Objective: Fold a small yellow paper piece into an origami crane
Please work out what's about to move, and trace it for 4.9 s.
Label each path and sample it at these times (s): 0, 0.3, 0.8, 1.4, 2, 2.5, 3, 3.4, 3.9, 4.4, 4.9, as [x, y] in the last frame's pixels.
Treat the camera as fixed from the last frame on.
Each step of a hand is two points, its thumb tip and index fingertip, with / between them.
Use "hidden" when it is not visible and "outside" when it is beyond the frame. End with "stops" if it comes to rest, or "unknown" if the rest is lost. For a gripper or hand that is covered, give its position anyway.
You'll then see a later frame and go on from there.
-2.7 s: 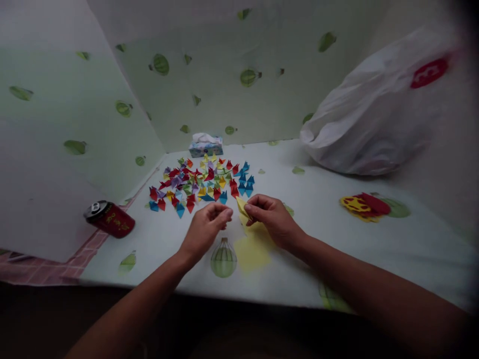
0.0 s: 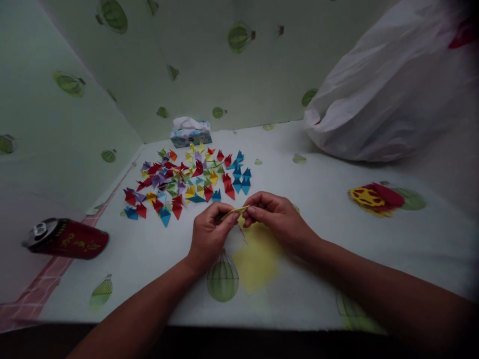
small folded yellow origami paper: [237, 211] [240, 214] [243, 215] [242, 215] [242, 219] [243, 221] [243, 220] [241, 215] stops
left hand: [239, 213]/[235, 215] [240, 216]/[239, 210] [239, 217]/[240, 215] [239, 217]/[244, 212] [239, 218]/[249, 212] [240, 220]/[249, 217] [239, 218]/[244, 217] [238, 217]/[240, 215] stops

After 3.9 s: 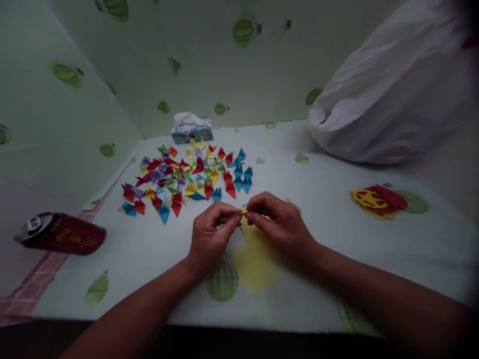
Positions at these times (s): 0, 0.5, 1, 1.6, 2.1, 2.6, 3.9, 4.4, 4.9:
right hand: [248, 213]/[250, 215] [247, 214]/[248, 214] [248, 212]/[250, 213] [248, 210]/[246, 209] [249, 209]/[244, 206] [251, 209]/[242, 207] [244, 213]/[247, 210] [245, 214]/[247, 214] [245, 216]/[248, 220]

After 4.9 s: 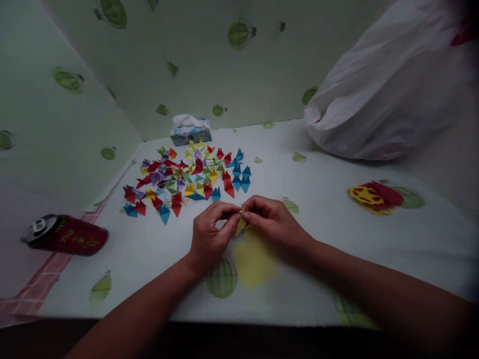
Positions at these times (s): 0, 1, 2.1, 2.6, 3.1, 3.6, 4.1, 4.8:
left hand: [238, 214]/[241, 212] [236, 215]/[237, 218] [237, 216]/[239, 220] [237, 216]/[244, 217] [235, 214]/[237, 216] [237, 215]/[237, 219] [230, 206]/[232, 206] [240, 212]/[236, 219]

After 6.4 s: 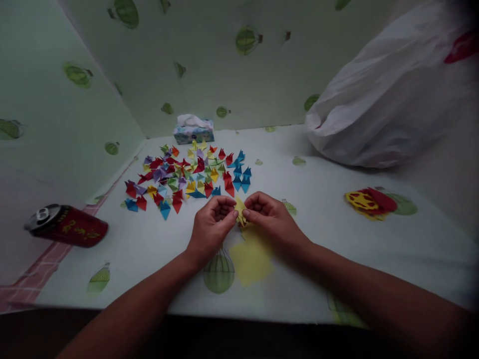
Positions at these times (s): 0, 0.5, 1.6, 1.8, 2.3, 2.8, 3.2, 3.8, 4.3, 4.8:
left hand: [240, 211]/[234, 205] [240, 213]/[235, 206] [239, 209]/[229, 205] [242, 211]/[234, 207] [249, 214]/[243, 222] [251, 219]/[242, 227] [244, 214]/[239, 222] [244, 218]/[245, 225] [244, 215]/[237, 215] [243, 213]/[235, 211]
right hand: [241, 212]/[247, 209] [241, 212]/[248, 210] [242, 207]/[242, 210] [239, 211]/[248, 220] [242, 209]/[251, 218] [244, 209]/[253, 218] [241, 208]/[247, 220] [243, 213]/[237, 210] [241, 206]/[250, 214] [240, 212]/[246, 213]

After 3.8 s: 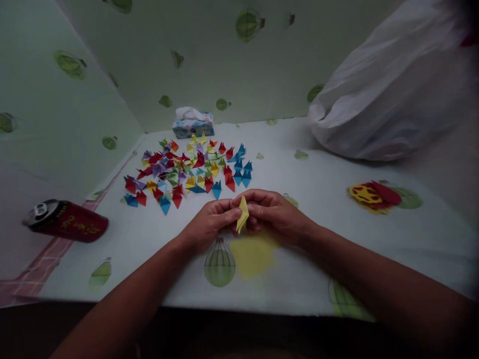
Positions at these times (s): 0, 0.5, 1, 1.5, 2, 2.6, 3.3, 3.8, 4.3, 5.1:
left hand: [245, 212]/[246, 220] [244, 210]/[238, 209] [243, 207]/[235, 205] [238, 208]/[236, 206] [239, 203]/[230, 202] [240, 202]/[237, 209] [251, 211]/[242, 217] [248, 213]/[243, 223] [244, 207]/[240, 218] [241, 204]/[239, 212]
right hand: [244, 207]/[238, 205] [242, 200]/[251, 208] [241, 206]/[247, 207] [243, 208]/[245, 207] [243, 204]/[241, 205] [242, 205]/[251, 215] stops

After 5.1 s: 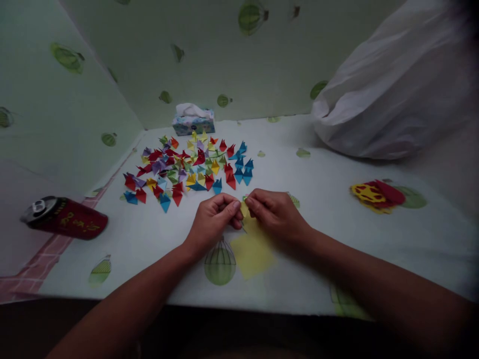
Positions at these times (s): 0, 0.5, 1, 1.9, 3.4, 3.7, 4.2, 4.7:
small folded yellow origami paper: [244, 209] [243, 210] [242, 208] [242, 210] [238, 201] [239, 203] [238, 200] [235, 204]
left hand: [242, 202]/[240, 211] [241, 201]/[239, 208] [241, 201]/[240, 208] [242, 203]/[238, 209] [234, 195]/[232, 206] [237, 197]/[237, 204] [240, 202]/[242, 187] [235, 198]/[233, 195]
right hand: [246, 200]/[255, 215] [245, 204]/[247, 213] [245, 208]/[249, 214] [242, 209]/[248, 217] [243, 207]/[246, 216] [246, 202]/[248, 213] [247, 204]/[248, 213] [243, 203]/[247, 212]

